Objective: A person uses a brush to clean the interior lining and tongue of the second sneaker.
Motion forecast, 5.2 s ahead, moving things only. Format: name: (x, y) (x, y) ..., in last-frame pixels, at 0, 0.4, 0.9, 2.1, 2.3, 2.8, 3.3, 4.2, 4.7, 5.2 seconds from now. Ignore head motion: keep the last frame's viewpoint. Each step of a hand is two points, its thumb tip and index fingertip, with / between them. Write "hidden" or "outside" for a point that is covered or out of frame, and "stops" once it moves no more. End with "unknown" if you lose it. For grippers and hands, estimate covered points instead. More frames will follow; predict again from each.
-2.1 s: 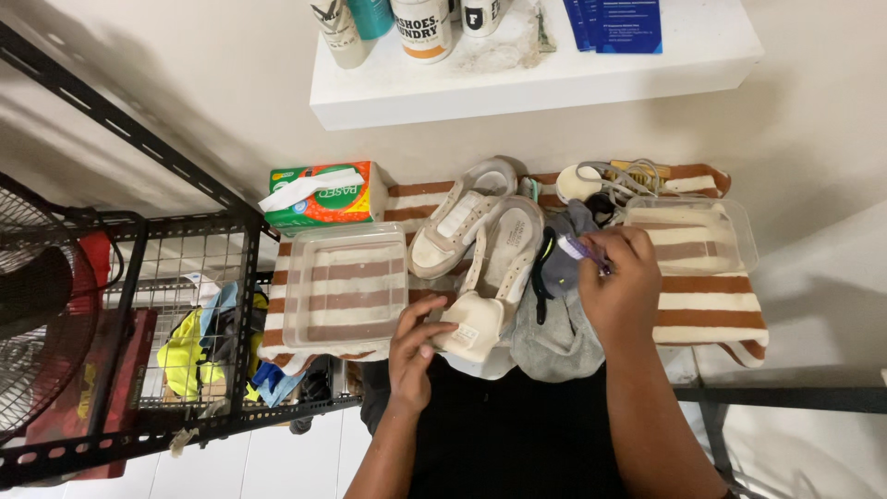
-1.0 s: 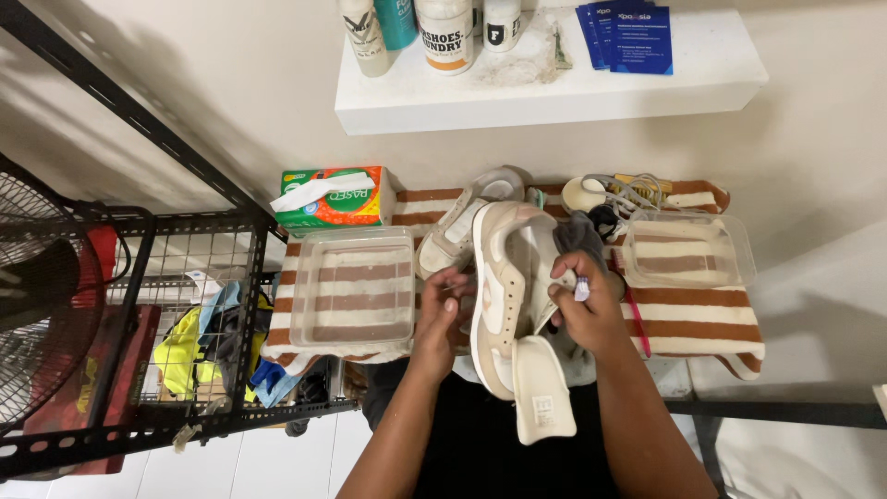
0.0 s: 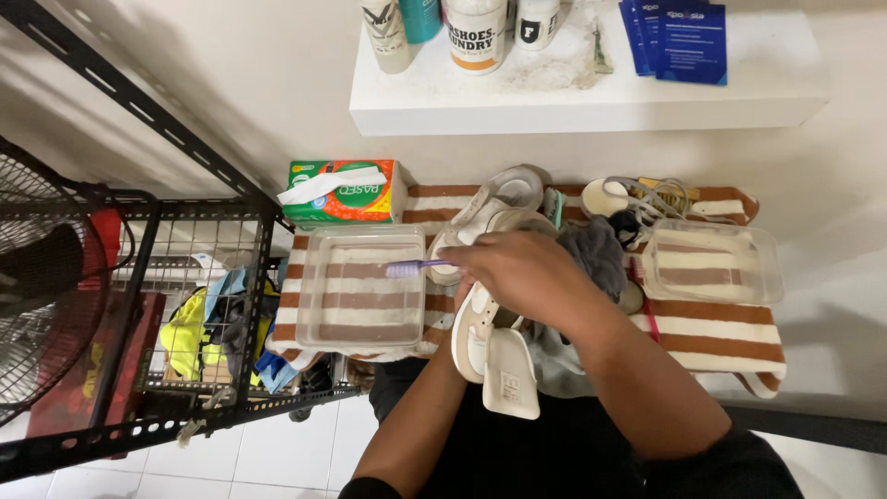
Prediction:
beige and white sneaker: (485, 302) (501, 283) (506, 297) (517, 301) stops
purple toothbrush: (432, 263) (400, 287) (573, 288) (553, 317) (548, 310) (551, 334) (549, 331) (546, 325) (555, 332) (554, 335)
left hand: (484, 264)/(521, 259) (477, 272)/(516, 270) (475, 284)/(532, 285) (498, 286)/(528, 290) (491, 284)/(519, 286) (500, 285)/(529, 287) (497, 286)/(525, 288) (492, 282)/(523, 281) stops
right hand: (479, 272)/(457, 263) (417, 282)/(420, 289) (593, 301)/(584, 297) (575, 319)/(577, 328) (574, 320)/(578, 325) (581, 327)/(581, 338) (578, 335)/(582, 342) (575, 326)/(574, 334) (585, 332)/(570, 328) (581, 338)/(577, 342)

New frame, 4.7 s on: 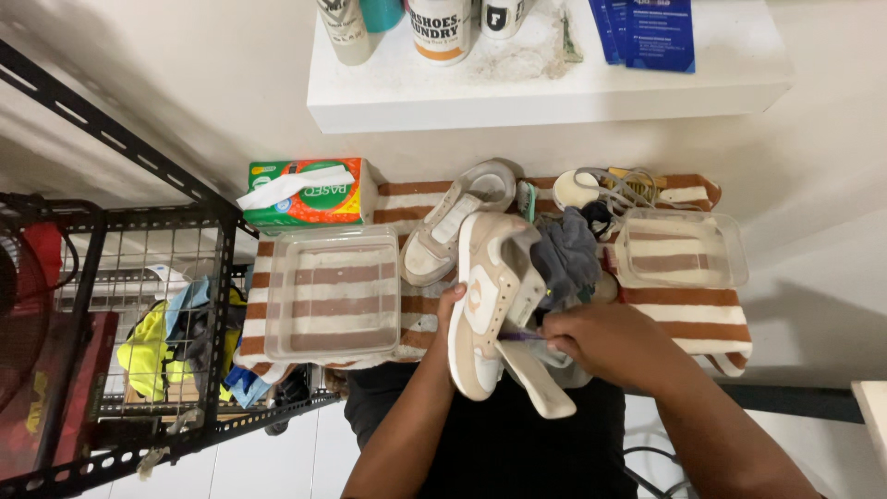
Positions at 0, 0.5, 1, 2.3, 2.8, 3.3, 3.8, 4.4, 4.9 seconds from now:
beige and white sneaker: (489, 302) (490, 306) (485, 285) (488, 307) (493, 311) (484, 308) (485, 306) (489, 308) (492, 311)
purple toothbrush: (534, 335) (533, 339) (378, 307) (560, 251) (555, 262) (553, 248) (548, 287) (521, 331) (535, 338)
right hand: (563, 333)/(548, 330) (560, 341)/(556, 344) (409, 316)/(399, 321) (557, 259)/(567, 268) (546, 271)/(568, 281) (559, 269)/(574, 280) (557, 310)/(572, 316) (528, 327)/(544, 336) (554, 336)/(568, 341)

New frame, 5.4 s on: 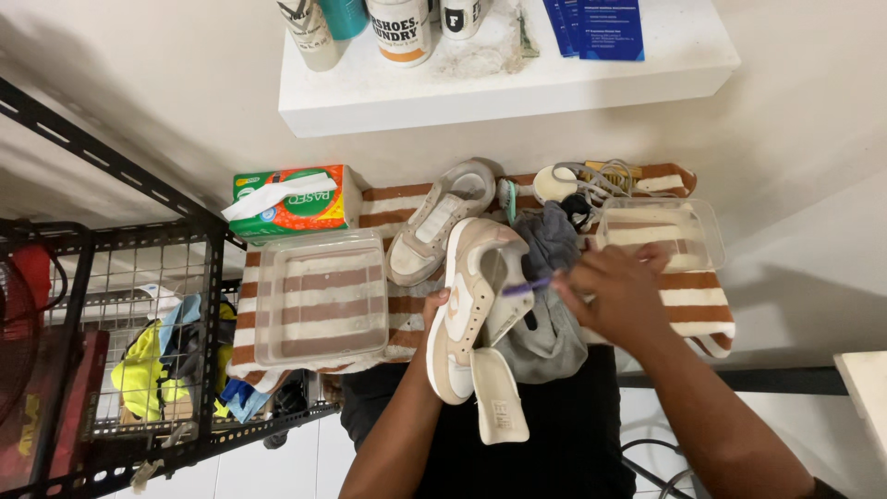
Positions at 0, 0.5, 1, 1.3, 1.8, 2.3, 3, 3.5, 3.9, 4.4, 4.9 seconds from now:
beige and white sneaker: (471, 305) (468, 306) (475, 306) (478, 302) (470, 303) (473, 309) (465, 313) (515, 287) (480, 293) (473, 303) (459, 297)
purple toothbrush: (543, 284) (548, 255) (534, 261) (550, 238) (572, 251) (531, 303) (519, 291) (564, 283) (532, 284) (385, 277) (419, 249)
left hand: (451, 288)/(476, 291) (454, 285)/(500, 293) (464, 282)/(506, 292) (468, 285)/(505, 288) (450, 290)/(498, 280) (453, 285)/(492, 272) (432, 315)/(452, 315) (473, 299)/(467, 273) (512, 308)/(493, 274) (500, 322)/(498, 310) (507, 311)/(494, 291)
right hand: (551, 297)/(570, 302) (561, 268)/(577, 274) (553, 269)/(563, 272) (560, 262)/(571, 265) (583, 264)/(597, 265) (545, 289)/(564, 290) (505, 348)/(501, 313) (518, 325)/(536, 295) (520, 329)/(531, 301) (416, 280)/(399, 271) (455, 261)/(437, 264)

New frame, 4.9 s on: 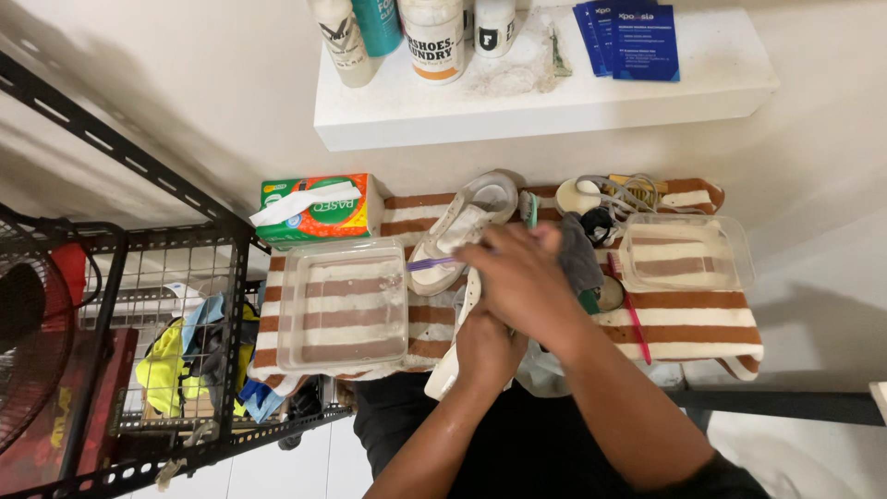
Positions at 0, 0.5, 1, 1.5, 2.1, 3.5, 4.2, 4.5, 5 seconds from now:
beige and white sneaker: (482, 308) (496, 305) stops
purple toothbrush: (446, 261) (548, 296) (577, 278) (544, 295) (560, 278) (554, 288) (552, 296) (554, 289) (554, 280)
left hand: (530, 324)/(517, 303) (539, 313)/(532, 306) (523, 300)/(524, 284) (532, 302)/(533, 310) (529, 307)/(531, 300) (524, 303)/(526, 302) (528, 308)/(534, 292) (529, 307)/(536, 294) (524, 305)/(529, 299)
right hand: (482, 273)/(463, 275) (560, 299)/(578, 300) (566, 291)/(585, 292) (557, 293)/(574, 297) (562, 287)/(579, 292) (560, 293)/(577, 297) (563, 293)/(579, 297) (560, 290)/(576, 294) (553, 294)/(571, 297)

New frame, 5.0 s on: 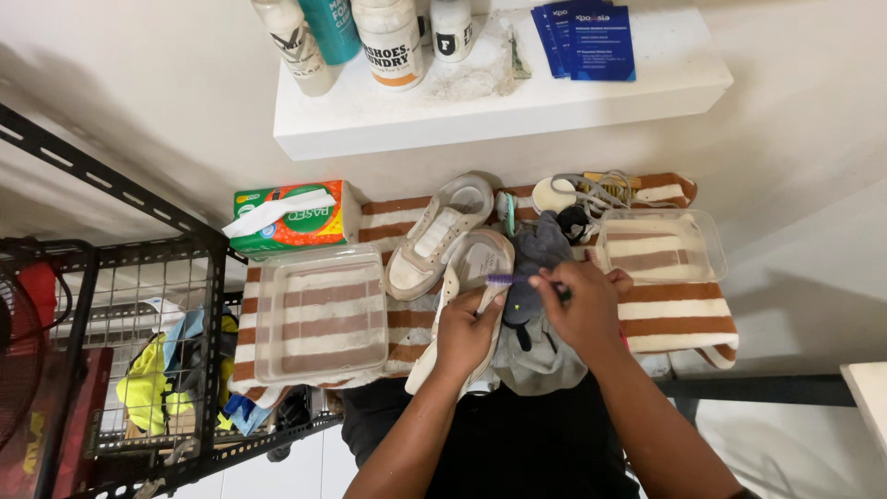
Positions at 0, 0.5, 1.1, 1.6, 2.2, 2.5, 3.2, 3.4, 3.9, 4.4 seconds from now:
purple toothbrush: (528, 281) (530, 283) (508, 305) (509, 301) (531, 277) (510, 296) (502, 287) (519, 271) (514, 278) (532, 274)
left hand: (499, 308)/(505, 302) (503, 305)/(508, 301) (499, 309)/(503, 300) (501, 307)/(504, 304) (500, 303)/(503, 291) (493, 307)/(498, 304) (476, 308)/(478, 309) (481, 306)/(485, 307) (485, 307)/(487, 310) (496, 308)/(496, 296)

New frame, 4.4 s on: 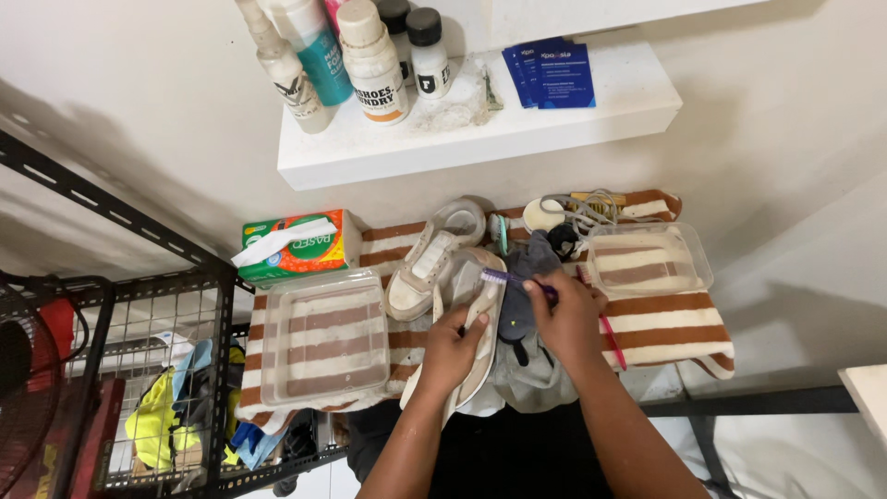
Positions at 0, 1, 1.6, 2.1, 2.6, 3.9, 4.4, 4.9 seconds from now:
beige and white sneaker: (464, 326) (480, 353) (452, 340) (451, 326) (442, 340) (454, 349) (452, 351) (458, 348)
purple toothbrush: (520, 283) (535, 313) (436, 247) (355, 330) (512, 307) (534, 309) (516, 354) (526, 330)
left hand: (487, 317)/(487, 306) (440, 357)/(447, 319) (429, 321)/(461, 304) (419, 313)/(461, 302) (420, 341)/(467, 322) (425, 334)/(458, 337) (429, 332)/(462, 334) (430, 333)/(465, 334)
right hand: (523, 288)/(534, 289) (521, 342)/(518, 335) (476, 276)/(449, 254) (361, 322)/(369, 329) (525, 313)/(545, 309) (536, 331)/(558, 338) (538, 339)/(555, 345) (536, 345)/(559, 352)

